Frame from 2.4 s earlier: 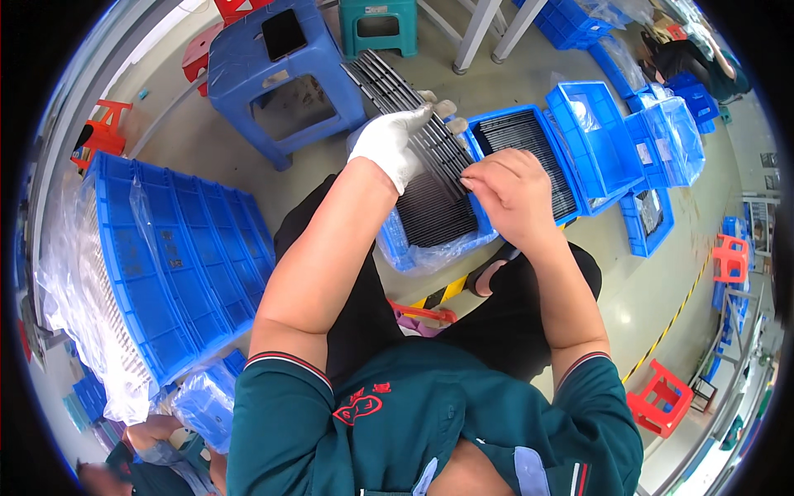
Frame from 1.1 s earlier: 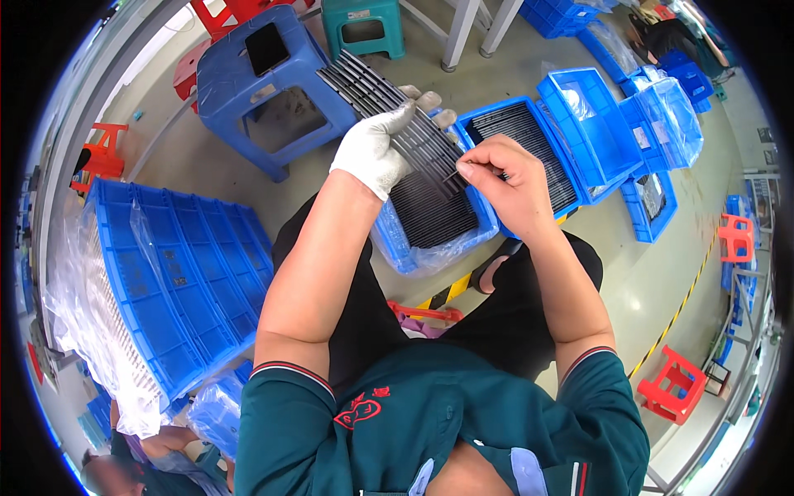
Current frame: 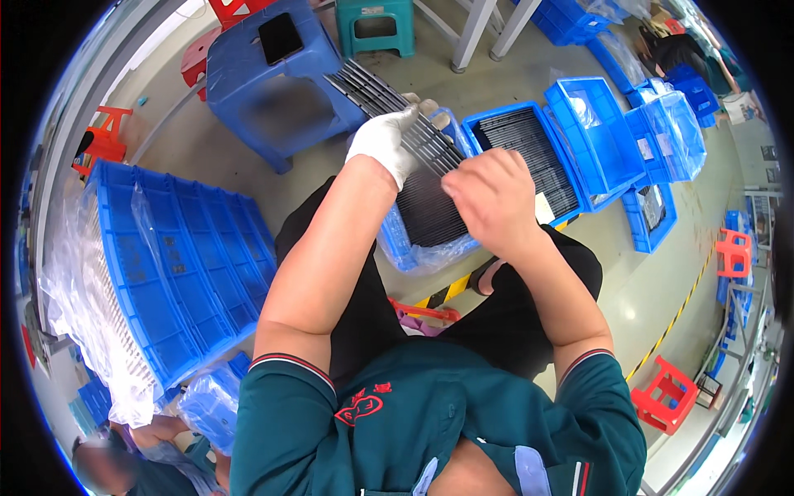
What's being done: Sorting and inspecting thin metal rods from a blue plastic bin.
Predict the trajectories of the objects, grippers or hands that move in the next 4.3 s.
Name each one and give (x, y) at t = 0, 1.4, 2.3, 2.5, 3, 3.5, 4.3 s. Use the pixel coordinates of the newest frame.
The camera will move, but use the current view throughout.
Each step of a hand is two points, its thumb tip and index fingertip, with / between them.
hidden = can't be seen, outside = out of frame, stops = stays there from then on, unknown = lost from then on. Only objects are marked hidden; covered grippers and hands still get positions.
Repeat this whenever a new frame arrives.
bundle of thin black rods: (399, 118) (421, 201) (403, 157) (396, 154) hidden hidden hidden
small thin metal pin tool: hidden (565, 167) (576, 204) (564, 204) (556, 201) (546, 203) (542, 201)
left hand: (413, 104)/(414, 97) (439, 195)/(430, 200) (405, 149)/(403, 150) (406, 142)/(403, 144) (417, 156)/(417, 146) (413, 154)/(411, 145) (337, 150)/(335, 155)
right hand: (456, 188)/(455, 181) (575, 168)/(580, 168) (580, 216)/(591, 200) (568, 215)/(578, 198) (560, 210)/(567, 197) (553, 212)/(559, 197) (549, 217)/(556, 196)

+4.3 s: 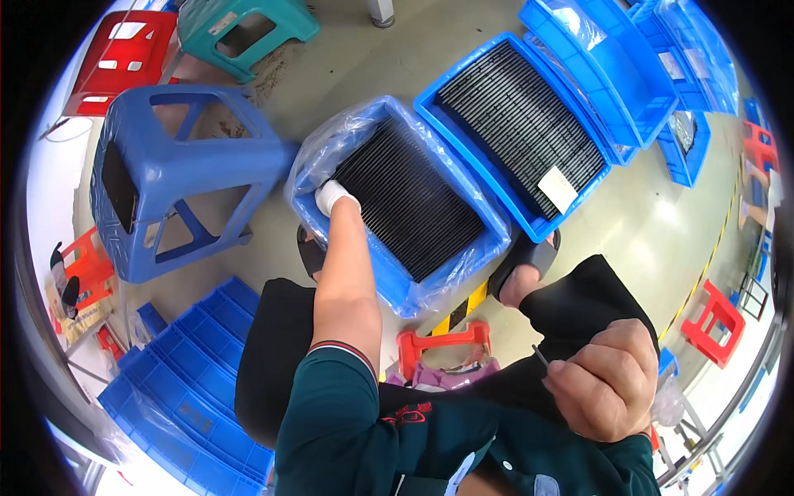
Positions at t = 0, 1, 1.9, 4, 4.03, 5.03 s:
bundle of thin black rods: hidden hidden hidden (473, 291) (471, 303) (329, 302)
small thin metal pin tool: (541, 356) hidden hidden (610, 347) (603, 350) (484, 292)
left hand: (329, 182)/(331, 184) (511, 165)/(501, 144) (568, 168)/(558, 142) (421, 240)/(446, 245) (421, 254)/(446, 259) (276, 275)/(286, 247)
right hand: (552, 370)/(559, 362) (580, 397)/(585, 387) (605, 398)/(609, 387) (634, 357)/(638, 340) (627, 360)/(630, 343) (512, 294)/(489, 272)

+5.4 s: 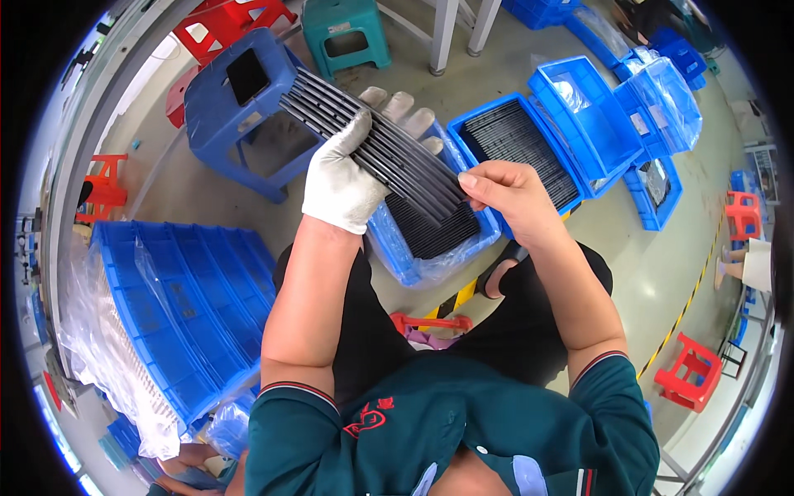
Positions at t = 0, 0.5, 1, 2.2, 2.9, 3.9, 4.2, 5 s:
left hand: (357, 114)/(376, 95) (354, 114)/(374, 96) (360, 114)/(379, 98) (353, 111)/(368, 93) (354, 112)/(370, 94) (354, 114)/(367, 94) (354, 114)/(368, 94) (342, 112)/(357, 92)
right hand: (464, 178)/(459, 186) (457, 189)/(459, 187) (456, 200)/(464, 194) (445, 211)/(457, 206) (444, 205)/(456, 204) (439, 208)/(459, 205) (438, 210)/(455, 209) (438, 204)/(450, 209)

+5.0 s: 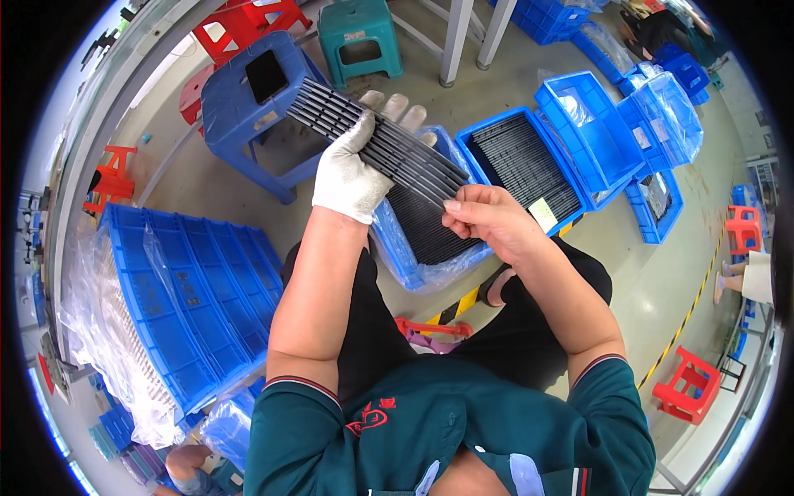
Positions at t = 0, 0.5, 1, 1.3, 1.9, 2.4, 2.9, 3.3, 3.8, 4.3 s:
bundle of thin black rods: (381, 140) (373, 144) (390, 151) stops
small thin metal pin tool: hidden (481, 165) (463, 189) (461, 191) (456, 195) (453, 195) (451, 199) hidden hidden hidden
left hand: (362, 114)/(377, 97) (362, 118)/(372, 102) (388, 123)/(397, 115) stops
right hand: (449, 205)/(459, 211) (501, 166)/(486, 158) (482, 184)/(471, 185) (470, 197)/(464, 188) (472, 189)/(473, 184) (466, 197)/(470, 190) (464, 193)/(471, 191) (459, 200)/(461, 195) stops

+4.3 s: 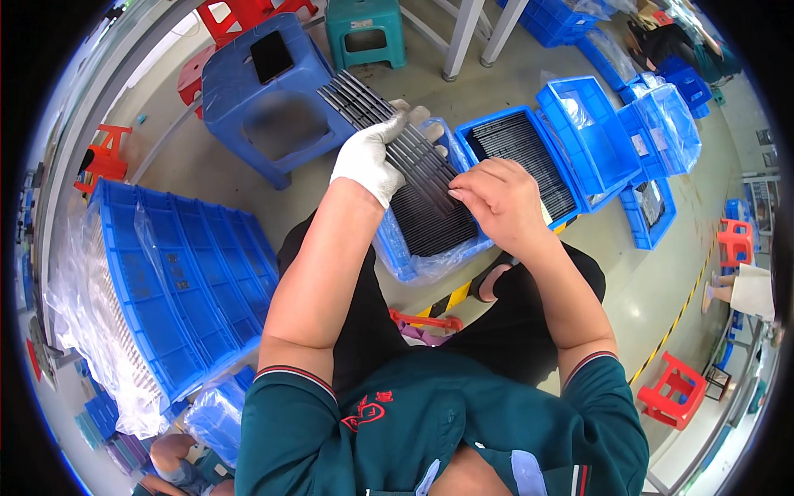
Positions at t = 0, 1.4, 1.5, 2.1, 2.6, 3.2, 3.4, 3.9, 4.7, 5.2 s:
bundle of thin black rods: (393, 139) (395, 138) (394, 138) (395, 137) (397, 135) (392, 135) (392, 136) (396, 138) (392, 190) (410, 197)
small thin metal pin tool: hidden hidden hidden hidden hidden hidden hidden hidden (514, 168) (527, 255)
left hand: (397, 111)/(405, 105) (393, 111)/(402, 102) (393, 111)/(402, 103) (393, 112)/(401, 106) (394, 112)/(400, 107) (391, 113)/(396, 107) (391, 115)/(392, 109) (394, 116)/(398, 110) (412, 166)/(403, 180) (417, 210)/(406, 195)
right hand: (461, 192)/(464, 185) (456, 195)/(458, 189) (454, 197)/(456, 191) (459, 197)/(463, 193) (456, 197)/(466, 194) (452, 196)/(461, 192) (443, 207)/(447, 202) (456, 196)/(468, 195) (533, 163)/(541, 167) (537, 260)/(549, 255)

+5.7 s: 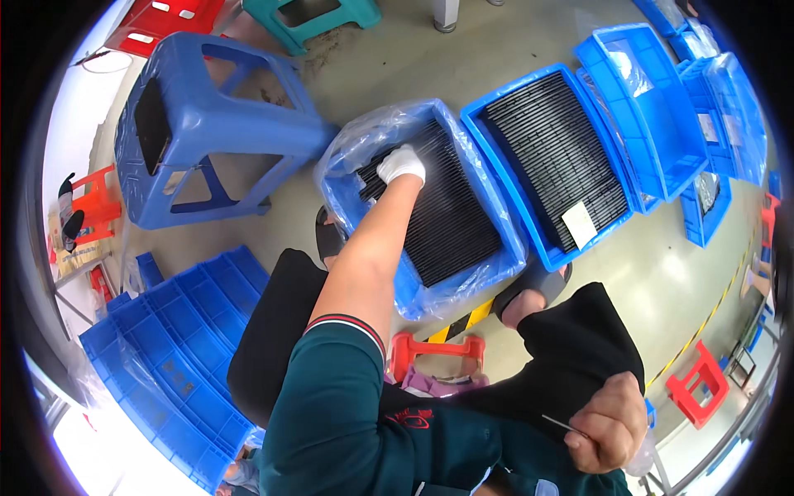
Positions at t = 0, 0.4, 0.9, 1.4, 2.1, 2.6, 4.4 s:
small thin metal pin tool: (558, 423) (557, 411) (551, 411) (545, 418) (541, 426) (546, 416) (599, 446)
left hand: (409, 160)/(406, 157) (413, 153)/(410, 150) (415, 184)/(411, 168) (406, 164)/(404, 160) (401, 155)/(390, 147) (444, 163)/(441, 148) (540, 194)/(542, 188)
right hand: (559, 434)/(576, 421) (568, 417)/(580, 406) (553, 421)/(568, 409) (545, 426)/(562, 413) (538, 440)/(558, 423) (543, 431)/(566, 423) (597, 455)/(609, 441)

